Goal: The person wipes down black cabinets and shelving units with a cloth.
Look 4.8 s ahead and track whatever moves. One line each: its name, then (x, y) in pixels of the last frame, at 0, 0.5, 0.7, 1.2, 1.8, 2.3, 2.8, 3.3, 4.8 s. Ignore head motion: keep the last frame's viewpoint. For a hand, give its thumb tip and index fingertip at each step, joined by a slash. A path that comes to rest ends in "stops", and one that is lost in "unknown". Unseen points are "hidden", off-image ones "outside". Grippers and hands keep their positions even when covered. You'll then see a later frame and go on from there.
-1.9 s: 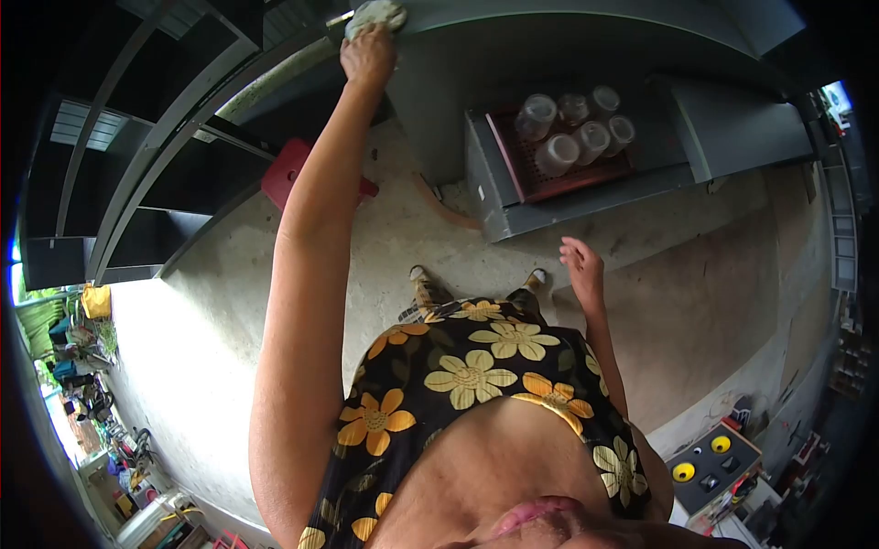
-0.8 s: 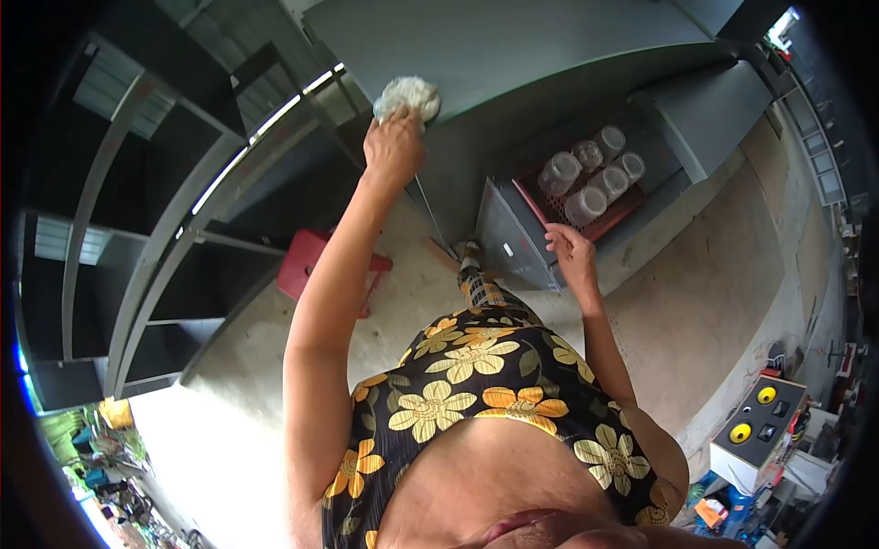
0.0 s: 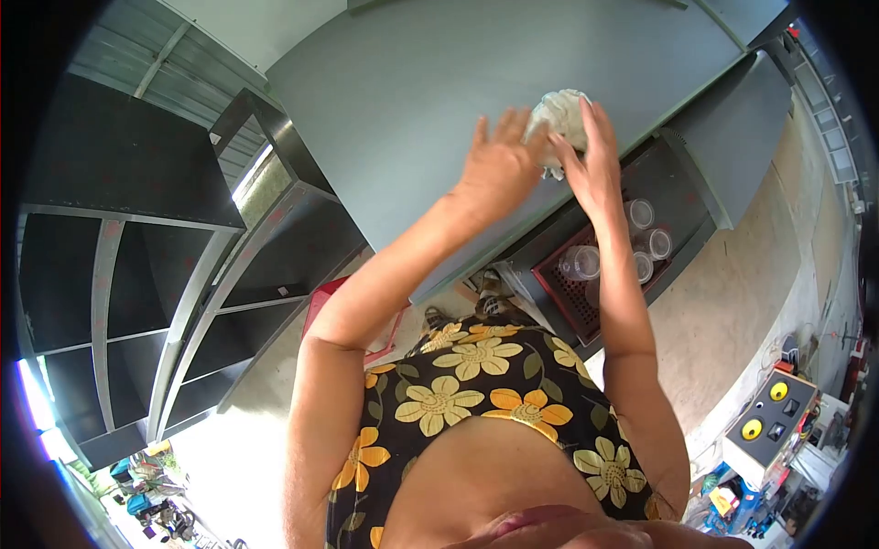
white cleaning cloth: (560, 121) (387, 120) (290, 208) (558, 79) (623, 39) (423, 6) (260, 134) (513, 37) (447, 107)
left hand: (533, 163)/(539, 122) (309, 244)/(310, 217) (278, 267)/(282, 246) (368, 261)/(356, 232) (392, 267)/(377, 242) (391, 266)/(375, 239) (391, 269)/(375, 242) (393, 269)/(375, 238) (339, 294)/(345, 287)
right hand: (558, 137)/(582, 107) (384, 151)/(381, 122) (304, 219)/(291, 203) (564, 78)/(575, 54) (595, 31)/(620, 28) (405, 19)/outside (279, 125)/(262, 126) (498, 58)/(498, 34) (469, 152)/(446, 108)

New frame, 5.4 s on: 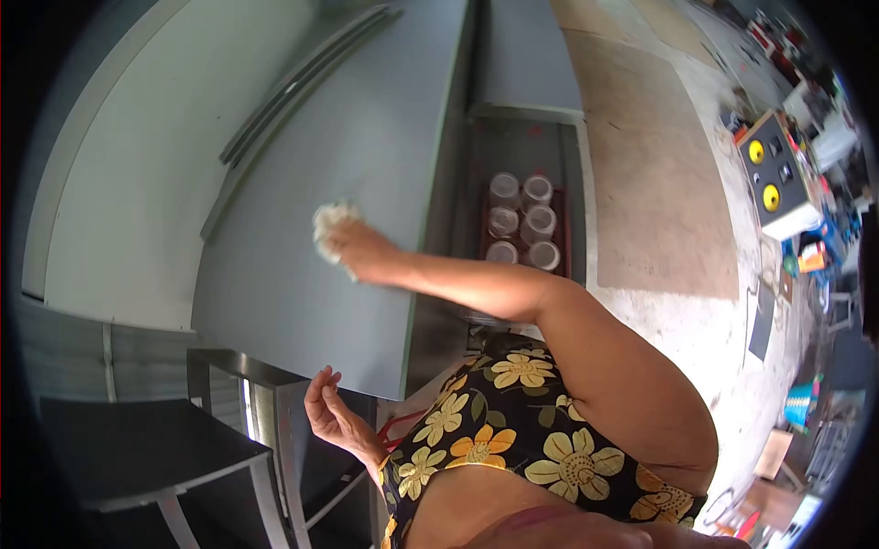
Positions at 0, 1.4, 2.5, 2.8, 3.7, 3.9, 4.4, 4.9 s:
white cleaning cloth: (336, 233) (744, 327) (703, 148) (693, 105) (586, 33) (571, 23) (531, 10) (499, 6)
left hand: (324, 387)/(325, 375) (685, 279)/(688, 268) (621, 116)/(613, 110) (600, 101)/(591, 94) (563, 76)/(553, 71) (563, 82)/(552, 76) (574, 91)/(564, 90) (578, 81)/(570, 81)
right hand: (345, 255)/(324, 242) (749, 327)/(746, 316) (708, 145)/(705, 141) (697, 103)/(693, 99) (589, 30)/(583, 29) (575, 20)/(568, 18) (536, 8)/(529, 5) (499, 13)/(495, 5)

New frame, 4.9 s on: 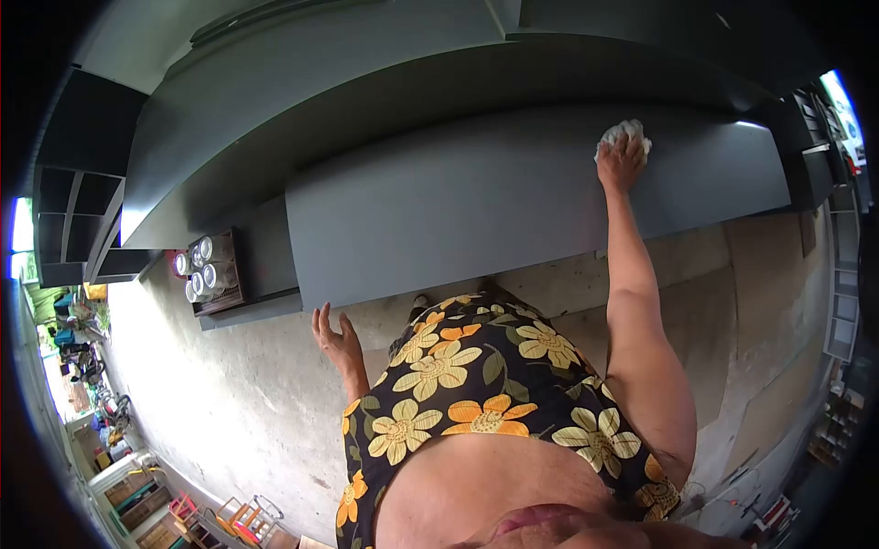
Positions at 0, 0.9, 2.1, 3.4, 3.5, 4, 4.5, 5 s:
white cleaning cloth: (624, 140) (327, 255) (610, 155) (394, 241) (382, 241) (388, 235) (382, 238) (425, 240)
left hand: (340, 316)/(325, 304) (303, 340)/(293, 328) (324, 332)/(314, 322) (321, 269)/(319, 257) (329, 267)/(326, 255) (333, 262)/(332, 247) stops
right hand: (605, 144)/(625, 134) (338, 284)/(323, 259) (591, 154)/(611, 139) (382, 276)/(380, 251) (381, 271)/(381, 247) (379, 259)/(385, 239) (376, 266)/(380, 244) (418, 263)/(423, 244)

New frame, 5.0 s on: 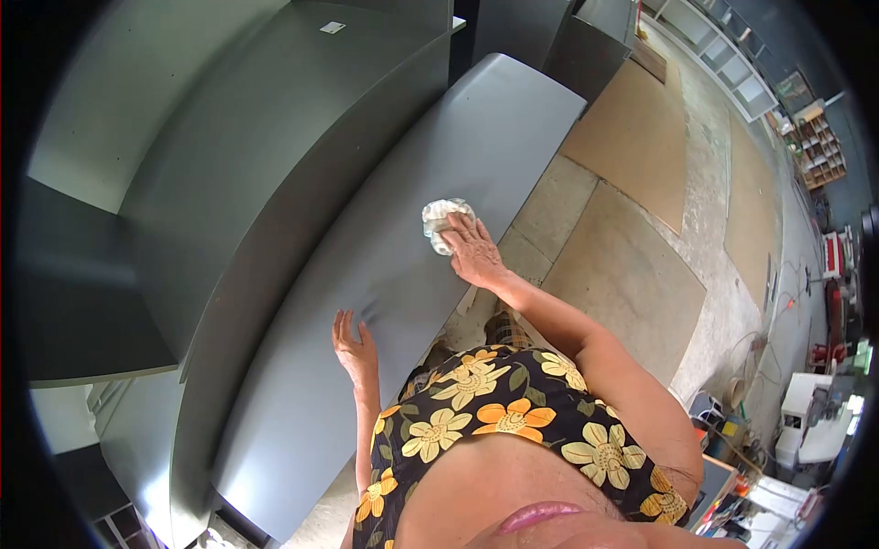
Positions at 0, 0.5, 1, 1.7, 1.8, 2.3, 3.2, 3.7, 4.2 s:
white cleaning cloth: (446, 224) (458, 175) (367, 230) (547, 102) (568, 126) (527, 99) (498, 135) (372, 326) (293, 369)
left hand: (361, 326)/(351, 312) (359, 359)/(346, 349) (359, 369)/(340, 360) (356, 367)/(331, 360) unknown
right hand: (456, 253)/(447, 230) (466, 203)/(457, 176) (393, 236)/(373, 229) (548, 99)/(547, 98) (578, 117)/(576, 117) (536, 102)/(534, 88) (494, 148)/(488, 133) (380, 327)/(366, 322) (292, 362)/(280, 361)

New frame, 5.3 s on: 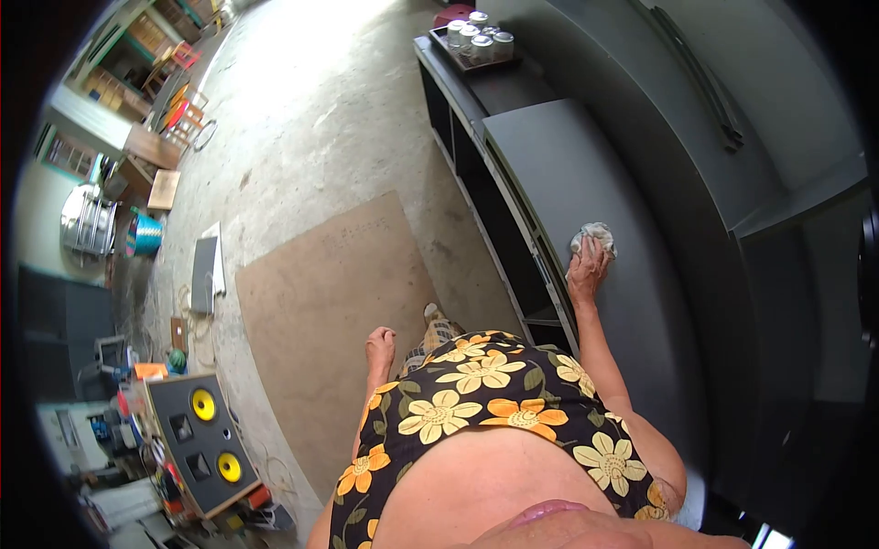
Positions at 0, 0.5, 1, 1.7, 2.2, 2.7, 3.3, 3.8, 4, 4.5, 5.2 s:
white cleaning cloth: (593, 240) (520, 203) (475, 204) (421, 59) outside outside outside outside outside outside outside
left hand: (389, 334)/(393, 334) (373, 281)/(377, 283) (351, 285)/(353, 287) (326, 169)/(327, 172) (290, 153)/(291, 157) (325, 40)/(327, 42) (334, 48)/(334, 51) (344, 2)/(345, 4) outside outside outside
right hand: (579, 256)/(587, 238) (516, 216)/(513, 203) (479, 196)/(475, 191) (434, 48)/(426, 48) outside outside outside outside outside outside outside

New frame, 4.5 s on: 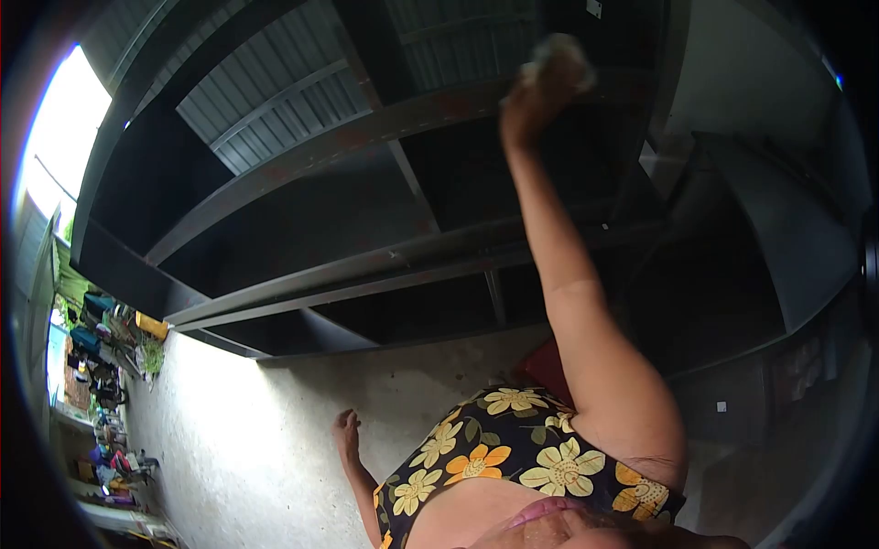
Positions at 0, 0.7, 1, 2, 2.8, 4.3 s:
white cleaning cloth: (560, 65) (595, 66) (515, 59) outside (646, 113) (486, 148)
left hand: (353, 415)/(351, 412) (231, 178)/(234, 162) (280, 140)/(276, 125) (317, 127)/(304, 121) (320, 123)/(310, 120) (321, 119)/(309, 120)
right hand: (522, 78)/(548, 58) (584, 64)/(585, 56) (539, 54)/(532, 51) outside (655, 102)/(654, 106) (487, 161)/(481, 150)

